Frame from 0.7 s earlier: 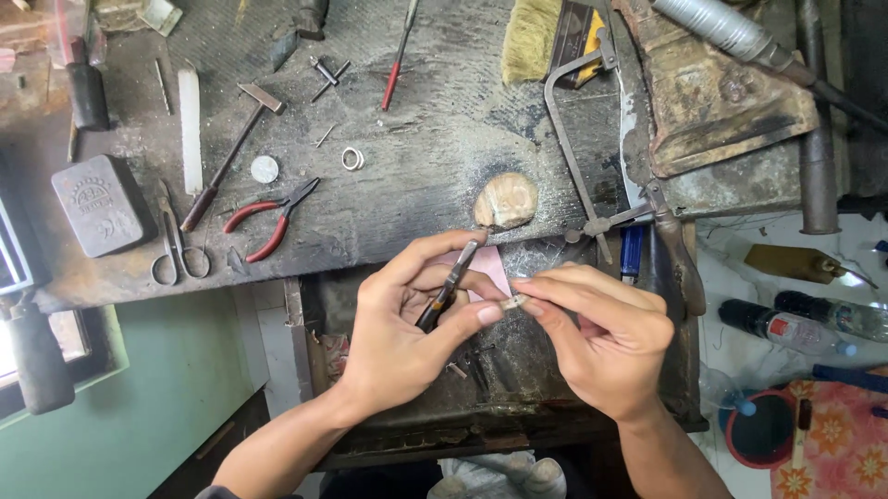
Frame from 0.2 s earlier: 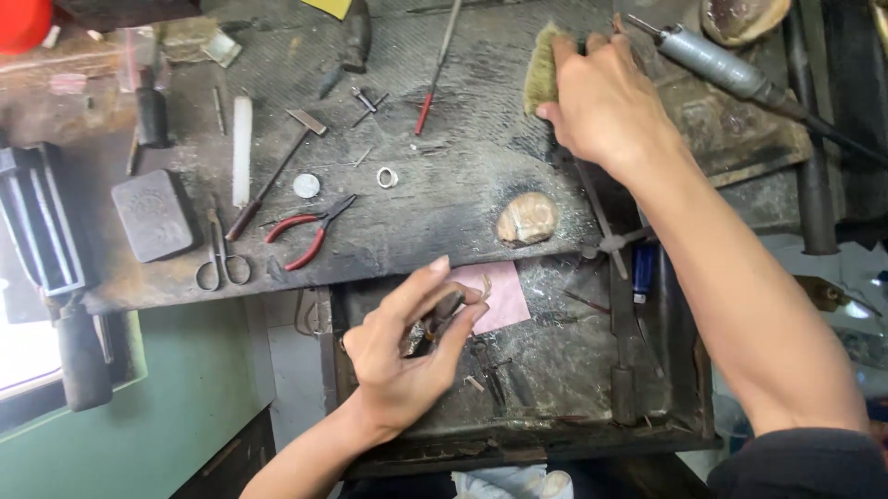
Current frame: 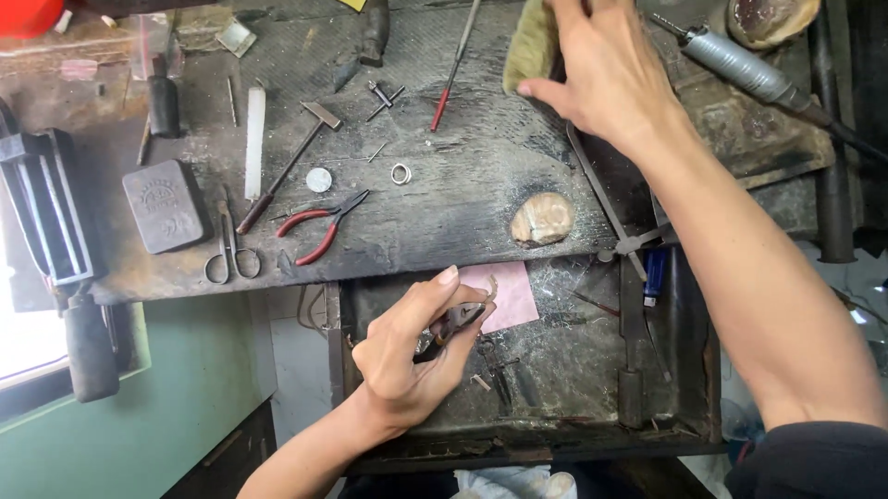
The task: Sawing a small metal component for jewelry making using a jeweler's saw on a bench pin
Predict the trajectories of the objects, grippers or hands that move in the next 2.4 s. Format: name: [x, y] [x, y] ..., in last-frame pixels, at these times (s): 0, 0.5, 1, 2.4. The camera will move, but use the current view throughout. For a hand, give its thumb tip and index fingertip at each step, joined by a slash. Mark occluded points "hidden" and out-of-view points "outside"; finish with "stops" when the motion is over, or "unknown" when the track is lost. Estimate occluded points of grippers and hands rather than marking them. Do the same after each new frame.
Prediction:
paintbrush with yellow and black handle: [545, 49] [629, 159] [555, 308] [543, 370]
dark-handled pliers: [450, 327] [446, 316] [460, 320] [489, 309]
small curved metal jewelry piece: [491, 290] [492, 295] [509, 312] [530, 319]
left hand: [476, 306]/[448, 278] [487, 312]/[443, 257] [500, 320]/[470, 273] [509, 326]/[521, 311]
right hand: [524, 89]/[560, 0] [599, 167]/[621, 130] [566, 317]/[581, 299] [555, 318]/[557, 314]

